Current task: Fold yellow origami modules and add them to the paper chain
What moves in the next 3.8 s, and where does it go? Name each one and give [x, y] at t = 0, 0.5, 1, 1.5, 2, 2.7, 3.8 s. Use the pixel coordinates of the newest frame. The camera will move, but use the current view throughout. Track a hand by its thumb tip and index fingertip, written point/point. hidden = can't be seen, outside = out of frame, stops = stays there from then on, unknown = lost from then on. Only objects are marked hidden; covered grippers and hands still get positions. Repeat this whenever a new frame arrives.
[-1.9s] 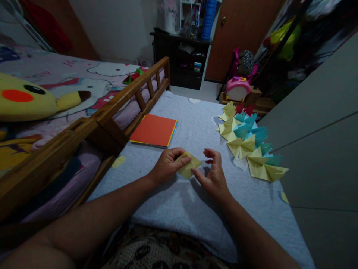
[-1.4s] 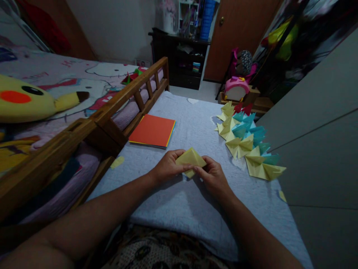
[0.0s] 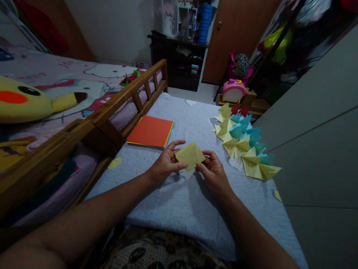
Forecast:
left hand: [189, 166]/[186, 146] [190, 164]/[187, 158] [187, 163]/[179, 146] [186, 162]/[184, 152] [186, 164]/[184, 155] [189, 164]/[196, 154] [190, 160]/[190, 160]
right hand: [196, 163]/[200, 155] [199, 166]/[198, 156] [199, 167]/[196, 155] [198, 168]/[197, 153] [198, 167]/[195, 163] [201, 164]/[197, 165] [205, 160]/[202, 158]

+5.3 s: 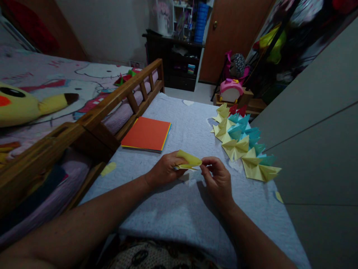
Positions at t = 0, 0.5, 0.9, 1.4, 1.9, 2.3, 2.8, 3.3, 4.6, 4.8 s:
left hand: [190, 168]/[196, 169] [189, 170]/[198, 169] [188, 169]/[192, 169] [186, 166]/[190, 162] [188, 167]/[191, 167] [189, 168]/[193, 166] [191, 169]/[193, 167] stops
right hand: [202, 165]/[200, 164] [201, 165]/[198, 163] [200, 169]/[193, 164] [199, 171]/[195, 163] [202, 166]/[202, 167] [201, 166]/[201, 163] [200, 168]/[195, 163] [197, 170]/[192, 163] [198, 169]/[193, 161] [197, 170]/[191, 164]

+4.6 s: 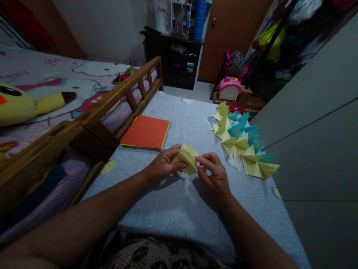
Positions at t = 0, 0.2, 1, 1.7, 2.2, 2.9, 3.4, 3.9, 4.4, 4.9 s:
folded yellow origami paper: [187, 159] [187, 159] [184, 161] [187, 160] [186, 159] [189, 166] [189, 170] [192, 168] [192, 169] [190, 166]
left hand: [189, 165]/[191, 163] [190, 167]/[190, 165] [189, 171]/[190, 157] [189, 170]/[190, 167] [190, 170]/[192, 169] [187, 177]/[193, 177] [189, 181]/[193, 183] [191, 180]/[194, 182] [191, 178]/[195, 176] [188, 176]/[190, 177]
right hand: [197, 166]/[192, 159] [197, 167]/[191, 161] [195, 169]/[189, 166] [195, 168]/[190, 166] [196, 170]/[193, 170] [196, 163]/[194, 164] [193, 166]/[194, 171] [199, 159]/[199, 165] [198, 162]/[199, 164] [193, 167]/[192, 166]

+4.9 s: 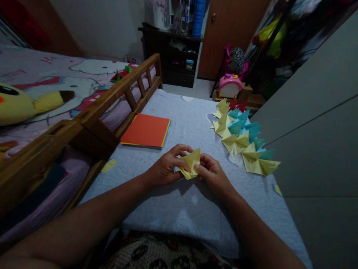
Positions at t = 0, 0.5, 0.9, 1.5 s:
folded yellow origami paper: [190, 164] [192, 166] [195, 163] [197, 157]
left hand: [189, 173]/[191, 175] [190, 172]/[192, 174] [191, 170]/[186, 139] [194, 168]/[194, 167]
right hand: [193, 165]/[192, 164] [194, 168]/[194, 165] [194, 167]/[192, 161] [192, 166]/[194, 157]

